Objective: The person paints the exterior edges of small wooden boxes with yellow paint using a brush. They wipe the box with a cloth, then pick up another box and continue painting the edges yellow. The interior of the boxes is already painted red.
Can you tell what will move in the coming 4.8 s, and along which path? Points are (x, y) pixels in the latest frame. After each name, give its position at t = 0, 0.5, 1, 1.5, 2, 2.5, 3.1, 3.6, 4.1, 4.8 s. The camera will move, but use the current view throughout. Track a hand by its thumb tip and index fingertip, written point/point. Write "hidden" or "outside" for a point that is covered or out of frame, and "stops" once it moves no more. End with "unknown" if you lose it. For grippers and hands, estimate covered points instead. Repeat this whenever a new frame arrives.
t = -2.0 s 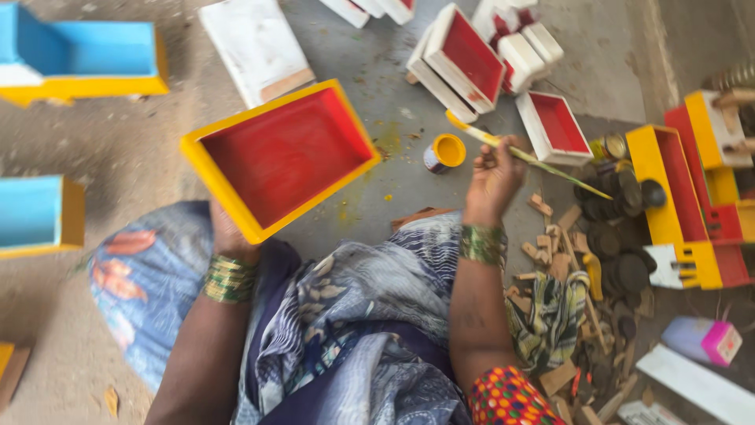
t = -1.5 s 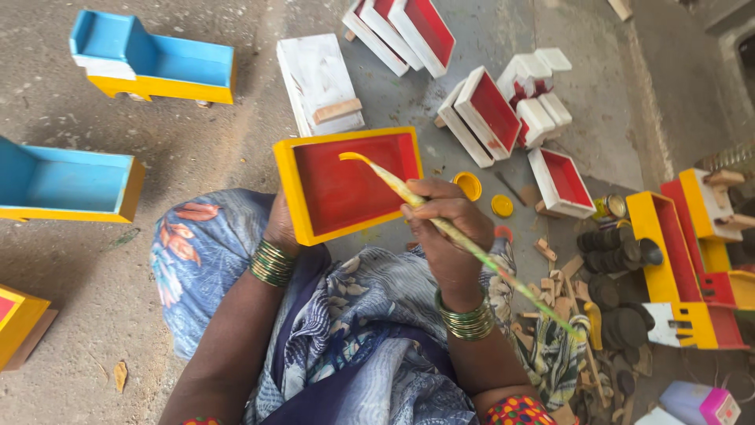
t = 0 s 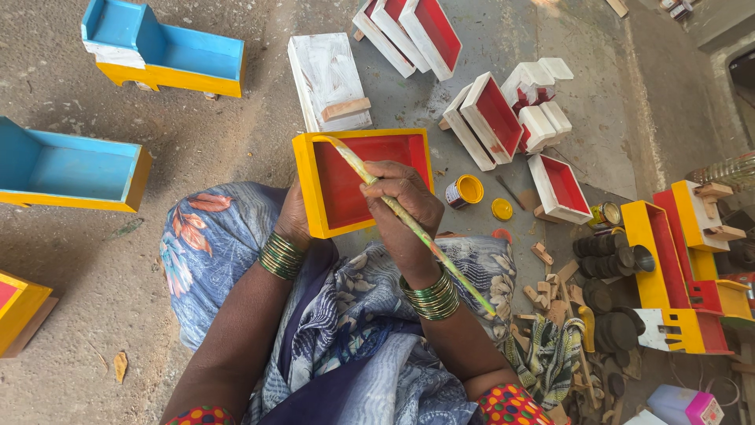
yellow wooden box with red interior: (360, 181) (359, 180) (359, 179) (359, 180) (359, 180) (361, 178) (284, 144) (284, 151) (287, 157) outside
long paintbrush: (408, 221) (422, 214) (425, 211) (430, 212) (416, 211) (487, 198) (502, 232) (468, 231) (476, 232) (490, 214)
left hand: (312, 159)/(336, 149) (312, 161)/(335, 150) (313, 161)/(334, 149) (313, 160)/(336, 150) (311, 159)/(335, 149) (309, 158)/(334, 147) (223, 150)/(257, 136) (213, 154)/(249, 144) (231, 171)/(254, 156) outside
right hand: (360, 190)/(370, 189) (373, 184)/(384, 184) (376, 182)/(386, 181) (380, 180)/(390, 178) (364, 182)/(373, 180) (435, 165)/(451, 162) (514, 206)/(502, 205) (483, 223)/(467, 219) (482, 233)/(466, 227) (510, 199)/(502, 200)

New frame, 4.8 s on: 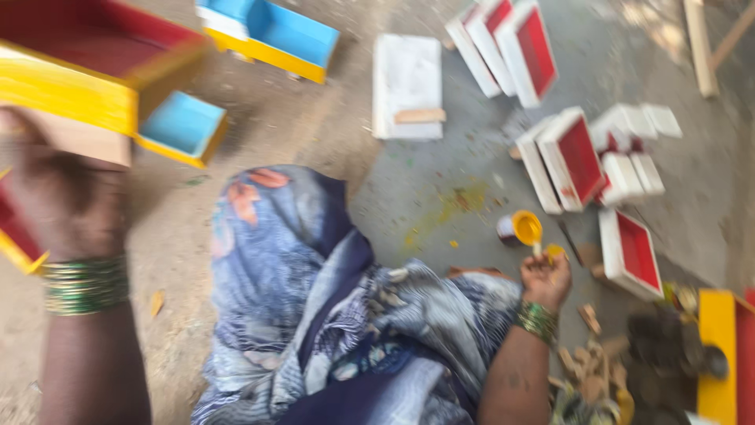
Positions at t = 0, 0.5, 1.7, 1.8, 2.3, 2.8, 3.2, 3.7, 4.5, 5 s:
yellow wooden box with red interior: (83, 71) outside outside outside outside outside hidden hidden hidden hidden
long paintbrush: (539, 257) (550, 249) (554, 264) (554, 263) (549, 266) (544, 269) (540, 273) (539, 280) (536, 281) (532, 271)
blue and yellow toy truck: (175, 128) (175, 128) (175, 128) (175, 128) (148, 120) (125, 126) (101, 146) (92, 131) stops
blue and yellow toy truck: (269, 33) (269, 33) (269, 33) (269, 33) (269, 33) (269, 33) (269, 33) (267, 30) (194, 55) (244, 63)
left hand: (5, 124)/(53, 99) outside (149, 285)/(160, 284) (167, 254)/(179, 254) (103, 104)/(95, 93) (78, 121)/(84, 122) (70, 127)/(57, 129) (231, 39)/(212, 34) (152, 29)/(153, 40) (300, 137)/(301, 102)
right hand: (565, 248)/(556, 247) (568, 223)/(567, 226) (566, 231)/(575, 224) (567, 234)/(574, 227) (560, 250)/(562, 246) (544, 258)/(545, 253) (535, 263)/(534, 257) (531, 286)/(529, 280) (542, 282)/(522, 279) (487, 262)/(485, 259)

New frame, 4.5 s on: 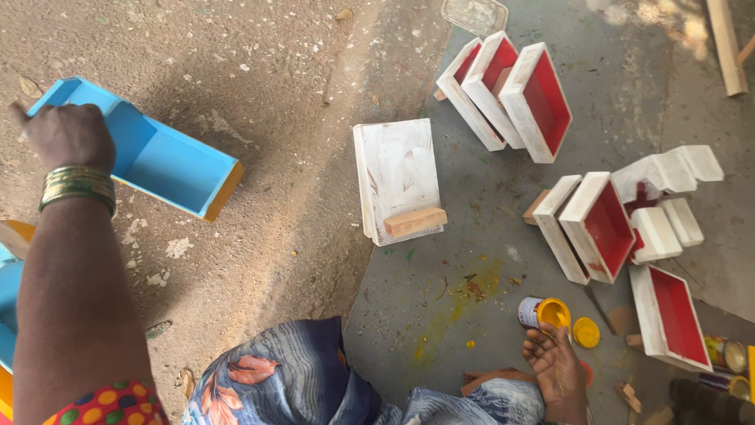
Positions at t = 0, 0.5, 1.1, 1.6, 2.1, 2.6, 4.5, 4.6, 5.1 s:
long paintbrush: (564, 352) (566, 370) stops
blue and yellow toy truck: (139, 150) (207, 183) stops
green and yellow striped cloth: hidden outside outside outside outside outside (554, 353) (472, 337) (455, 283)
left hand: (87, 115)/(90, 126) (280, 222)/(275, 182) (387, 369)/(387, 360) (365, 418)/(365, 408) outside (373, 423)/(371, 401) (466, 324)/(462, 313) (446, 309)/(450, 292) (408, 261)/(414, 257)
right hand: (566, 331)/(542, 326) (505, 323)/(502, 315) (489, 347)/(492, 337) outside outside outside (677, 360)/(730, 313) (521, 321)/(542, 278) (469, 294)/(489, 266)

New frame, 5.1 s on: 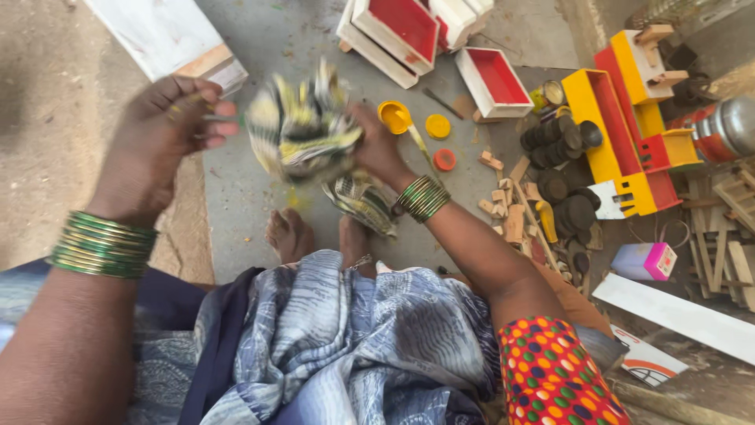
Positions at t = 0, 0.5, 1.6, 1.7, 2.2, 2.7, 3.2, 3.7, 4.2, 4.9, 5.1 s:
green and yellow striped cloth: (307, 132) (303, 144) (274, 154) (278, 156) (278, 156) (278, 156) (275, 158) (318, 128) (292, 181) (552, 214) (605, 243)
left hand: (205, 96)/(218, 98) (243, 218)/(241, 189) (257, 254)/(250, 221) (257, 252)/(248, 222) (253, 248)/(244, 219) (270, 263)/(267, 237) (284, 286)/(276, 266) (293, 299)/(283, 287) (293, 287)/(282, 267) (272, 242)/(264, 223) (279, 237)/(268, 225)
right hand: (340, 147)/(340, 110) (325, 166)/(304, 146) (299, 161)/(301, 137) (346, 141)/(349, 143) (345, 180)/(362, 173) (418, 168)/(424, 166) (277, 207)/(257, 172) (312, 170)/(304, 133) (312, 196)/(288, 197) (694, 248)/(682, 237) (730, 272)/(726, 258)

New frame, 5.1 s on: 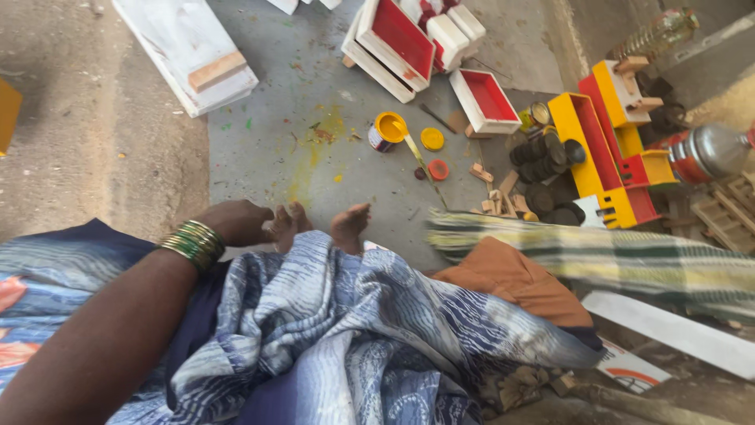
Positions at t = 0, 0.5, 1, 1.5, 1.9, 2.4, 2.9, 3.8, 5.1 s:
green and yellow striped cloth: (590, 254) (499, 231) stops
white wooden box with red interior: (186, 50) (186, 50) (186, 50) (186, 50) (185, 41) (201, 78) (276, 24) (347, 112) (218, 71)
left hand: (276, 239)/(265, 227) (388, 286)/(389, 279) (327, 250)/(336, 230) (281, 176)/(269, 156) (225, 105)/(205, 66) (199, 55)/(192, 58) (178, 55)/(212, 40) (248, 133)/(277, 109) (131, 115)/(166, 101)
right hand: (708, 284)/(704, 271) (584, 235)/(585, 223) (536, 261)/(531, 246) (459, 229)/(448, 190) (443, 252)/(426, 204) (434, 236)/(420, 202) (386, 111)/(368, 97) (433, 118)/(411, 103) (431, 166)/(420, 174)

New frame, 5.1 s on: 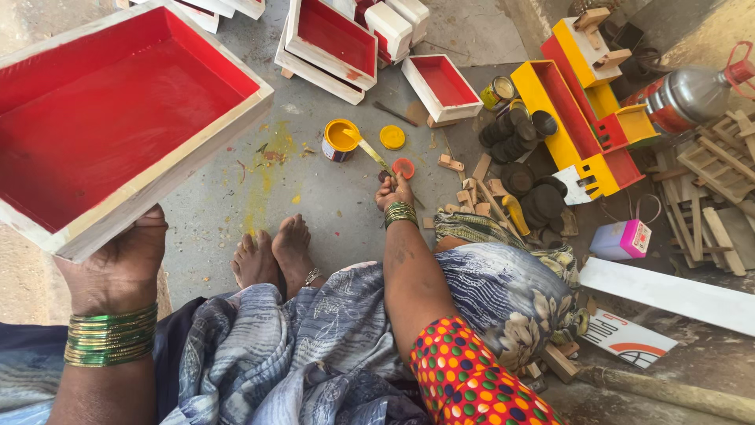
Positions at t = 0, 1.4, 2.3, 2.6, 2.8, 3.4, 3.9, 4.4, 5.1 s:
long paintbrush: (383, 165) (377, 122) (385, 118) (372, 130) (375, 122) (375, 147) (473, 97) (436, 121) (355, 200)
white wooden box with red interior: (118, 124) (110, 110) (108, 99) (108, 111) (98, 108) (154, 90) (183, 110) (255, 82) (264, 111)
left hand: (47, 183)/(84, 159) (42, 164)/(89, 145) (44, 148)/(76, 118) (36, 171)/(83, 152) (61, 153)/(91, 158) (86, 136)/(138, 122) (124, 148)/(150, 133) (175, 108)/(203, 96) (186, 145)/(221, 130)
right hand: (404, 161)/(394, 171) (364, 126)/(365, 124) (374, 121)/(380, 117) (362, 135)/(363, 124) (366, 128)/(369, 120) (371, 151)/(370, 147) (474, 95)/(474, 94) (433, 137)/(451, 120) (323, 209)/(339, 208)

